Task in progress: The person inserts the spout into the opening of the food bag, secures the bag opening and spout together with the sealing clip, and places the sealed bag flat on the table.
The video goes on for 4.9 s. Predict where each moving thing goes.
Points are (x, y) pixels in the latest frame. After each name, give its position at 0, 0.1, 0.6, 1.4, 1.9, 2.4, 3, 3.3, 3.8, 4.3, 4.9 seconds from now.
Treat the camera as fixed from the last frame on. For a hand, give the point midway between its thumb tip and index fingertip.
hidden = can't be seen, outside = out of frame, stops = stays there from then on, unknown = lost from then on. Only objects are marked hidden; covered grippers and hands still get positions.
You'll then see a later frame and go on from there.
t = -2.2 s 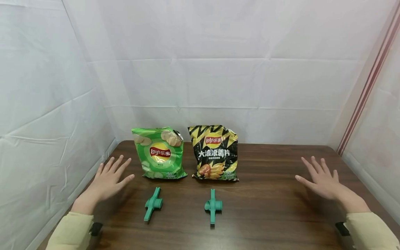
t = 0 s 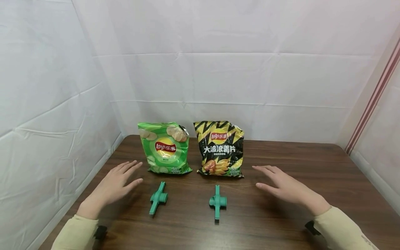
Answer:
right hand: (248, 173) (246, 173) (233, 174) (212, 175) (199, 176) (189, 177) (177, 180) (173, 184) (164, 187) (161, 193) (161, 193)

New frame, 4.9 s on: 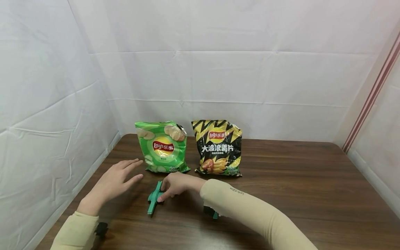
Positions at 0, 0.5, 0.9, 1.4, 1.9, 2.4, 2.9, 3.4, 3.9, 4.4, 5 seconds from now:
green sealing clip: (154, 198) (154, 198) (154, 199) (153, 199) (156, 193) (156, 189) (158, 187) (160, 184) (163, 183) (163, 179) (163, 178)
green capped spout: (159, 197) (160, 198) (159, 198) (158, 198) (160, 190) (160, 185) (161, 182) (163, 178) (165, 177) (165, 174) (166, 172)
left hand: (142, 166) (141, 167) (142, 167) (142, 166) (143, 166) (146, 167) (148, 170) (147, 174) (148, 176) (148, 173) (149, 172)
right hand: (159, 192) (160, 195) (161, 197) (160, 194) (162, 187) (161, 183) (161, 179) (161, 176) (162, 175) (168, 167) (163, 169)

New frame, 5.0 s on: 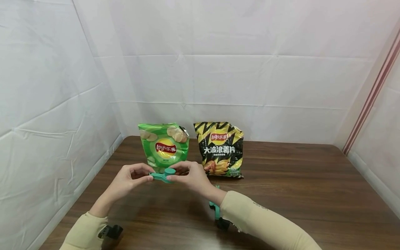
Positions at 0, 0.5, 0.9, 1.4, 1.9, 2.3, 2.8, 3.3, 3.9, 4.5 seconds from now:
green sealing clip: (166, 178) (167, 179) (168, 181) (169, 181) (170, 181) (167, 182) (164, 183) (162, 189) (159, 193) (161, 197)
green capped spout: (169, 173) (170, 174) (170, 175) (171, 174) (171, 174) (169, 176) (166, 177) (164, 182) (162, 186) (160, 188)
left hand: (152, 173) (151, 172) (150, 172) (152, 171) (151, 173) (147, 176) (146, 178) (144, 181) (143, 185) (143, 189)
right hand: (166, 170) (167, 172) (166, 173) (167, 173) (168, 172) (165, 173) (163, 175) (161, 179) (160, 185) (160, 183)

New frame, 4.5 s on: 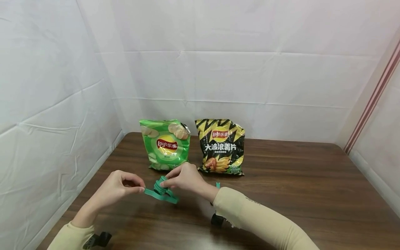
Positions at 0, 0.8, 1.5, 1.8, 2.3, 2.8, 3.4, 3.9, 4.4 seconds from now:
green capped spout: (161, 185) (175, 173) (184, 167) (186, 165) (188, 161) (190, 159) (192, 158) (192, 157) (192, 154)
left hand: (145, 186) (146, 192) (148, 194) (148, 193) (146, 184) (141, 153) (141, 127) (143, 126) (143, 131)
right hand: (161, 180) (175, 168) (183, 163) (185, 161) (187, 157) (189, 156) (192, 154) (192, 153) (192, 149)

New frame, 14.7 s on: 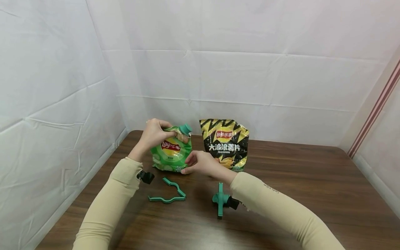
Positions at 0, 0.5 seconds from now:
right hand: (181, 165) (174, 178)

